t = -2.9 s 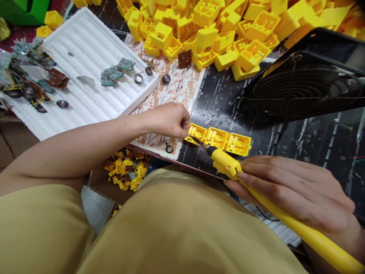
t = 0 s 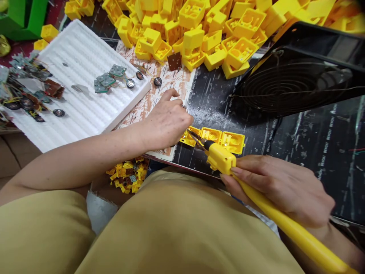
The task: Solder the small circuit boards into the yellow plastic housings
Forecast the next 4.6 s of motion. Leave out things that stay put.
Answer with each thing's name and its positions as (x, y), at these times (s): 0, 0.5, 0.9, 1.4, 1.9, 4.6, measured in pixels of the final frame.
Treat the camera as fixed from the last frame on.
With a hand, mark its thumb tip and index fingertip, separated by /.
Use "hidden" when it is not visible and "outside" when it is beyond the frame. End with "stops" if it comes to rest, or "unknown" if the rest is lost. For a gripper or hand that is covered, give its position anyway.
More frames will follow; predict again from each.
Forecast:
yellow soldering gun: (228, 164) (231, 149) (233, 138) (236, 126) (235, 130) (267, 176)
small circuit board with speaker: hidden hidden hidden (184, 108) (184, 132) hidden
brown-backed circuit board: (175, 62) (175, 62) (174, 62) (167, 84) stops
left hand: (183, 124)/(176, 132) (182, 126)/(177, 132) (176, 62)/(167, 62) (179, 111)/(173, 109) (179, 100)/(165, 111) (196, 132)/(188, 136)

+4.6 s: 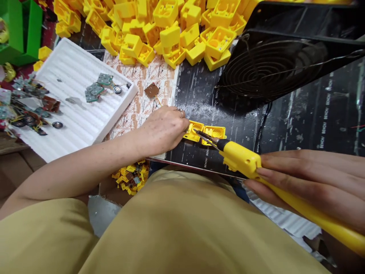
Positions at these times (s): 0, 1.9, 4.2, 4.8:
yellow soldering gun: (246, 164) (270, 151) (237, 164) (247, 159)
left hand: (183, 128)/(177, 133) (185, 121)/(183, 125) (180, 128)/(179, 132) (181, 127)/(179, 131)
right hand: (246, 183)/(249, 181) (248, 174)/(266, 144) (239, 175)/(241, 169) (251, 173)/(254, 174)

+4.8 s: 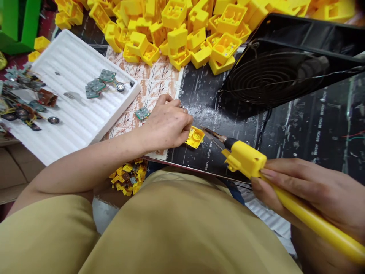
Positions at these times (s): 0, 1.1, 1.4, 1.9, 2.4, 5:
yellow soldering gun: (251, 164) (273, 156) (215, 122) (207, 112) (205, 136) (224, 184)
yellow plastic housing: (194, 137) (194, 137) (190, 137) (189, 136) (188, 141) (192, 142)
left hand: (184, 128)/(181, 133) (177, 130)/(177, 132) (179, 131)/(178, 133) (176, 130)/(177, 132) (175, 133)/(184, 133) (181, 137)/(177, 141)
right hand: (255, 177)/(258, 179) (251, 186)/(279, 144) (196, 142)/(190, 134) (189, 135)/(183, 126) (192, 144)/(187, 122) (234, 209)/(233, 205)

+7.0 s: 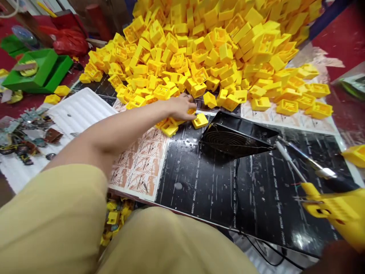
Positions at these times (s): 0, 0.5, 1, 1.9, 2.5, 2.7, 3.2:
yellow soldering gun: hidden hidden (210, 189) hidden hidden (187, 156) (153, 133)
yellow plastic housing: hidden (148, 171) (148, 166) (142, 185) (147, 188) stops
yellow plastic housing: hidden (160, 203) (162, 193) stops
yellow plastic housing: hidden (180, 216) (187, 203) hidden hidden (174, 200) (174, 200)
green circuit board with speaker: hidden hidden (110, 127) (110, 127) (105, 122) (99, 144) (123, 155)
left hand: (195, 119)/(196, 112) (151, 174)/(162, 166) (155, 200)/(166, 201) (147, 192)/(156, 181) (107, 126)/(109, 124) (103, 121)/(102, 118) (130, 151)/(133, 151)

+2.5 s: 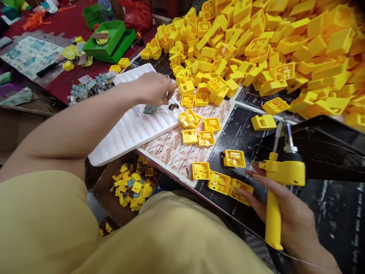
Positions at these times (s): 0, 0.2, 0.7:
yellow soldering gun: hidden (263, 152) (211, 119)
green circuit board with speaker: (165, 96) (159, 115) (179, 132)
left hand: (165, 101)/(166, 99) (172, 93)/(171, 90) (191, 130)/(192, 131)

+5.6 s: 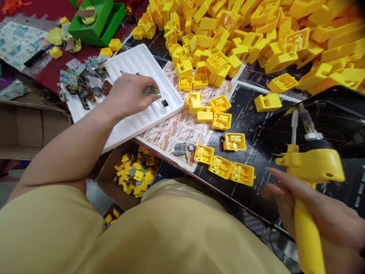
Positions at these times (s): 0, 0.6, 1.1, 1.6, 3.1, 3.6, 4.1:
yellow soldering gun: (308, 175) (263, 155) (267, 177) (271, 200) hidden (265, 202) hidden
green circuit board with speaker: (149, 91) (151, 105) stops
left hand: (159, 94)/(157, 92) (201, 135)/(202, 136) (209, 151)/(205, 152) (211, 147)/(207, 150) (212, 153)/(207, 157) (204, 155)/(199, 158) (204, 155)/(199, 157)
right hand: (266, 183)/(268, 168) (223, 167)/(231, 160) unknown

